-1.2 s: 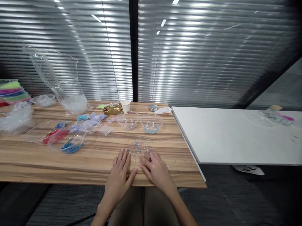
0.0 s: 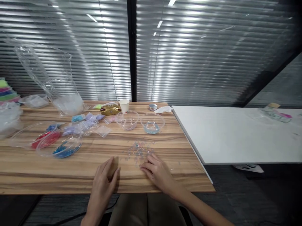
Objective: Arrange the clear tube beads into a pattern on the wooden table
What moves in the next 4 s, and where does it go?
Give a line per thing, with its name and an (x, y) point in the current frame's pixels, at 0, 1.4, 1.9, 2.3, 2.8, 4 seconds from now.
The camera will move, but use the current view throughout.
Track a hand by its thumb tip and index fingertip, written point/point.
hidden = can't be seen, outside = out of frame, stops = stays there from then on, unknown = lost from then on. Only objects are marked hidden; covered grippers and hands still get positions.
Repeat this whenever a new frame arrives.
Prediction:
left hand: (117, 168)/(114, 157) (123, 159)/(126, 159) (125, 159)/(126, 161) (124, 163)/(124, 168) (126, 153)/(126, 158) (120, 118)/(119, 115)
right hand: (143, 168)/(143, 171) (146, 141)/(143, 142) (148, 142)/(144, 142) stops

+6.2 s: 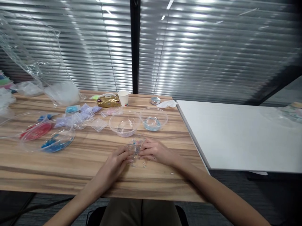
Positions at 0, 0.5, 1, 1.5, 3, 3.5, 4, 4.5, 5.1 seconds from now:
left hand: (129, 158)/(137, 158) (126, 161)/(136, 159) (126, 161)/(135, 160) (128, 163)/(136, 165) (129, 165)/(136, 167) (129, 165)/(134, 168) stops

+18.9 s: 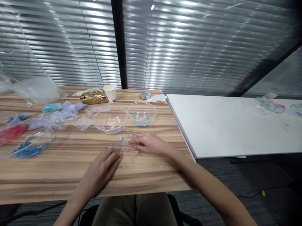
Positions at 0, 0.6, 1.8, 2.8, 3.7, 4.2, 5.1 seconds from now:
right hand: (135, 146)/(129, 146) (135, 146)/(129, 146) (135, 146)/(130, 146) (134, 144)/(133, 147) (134, 143)/(131, 144) (134, 144)/(132, 147) (136, 145)/(135, 148)

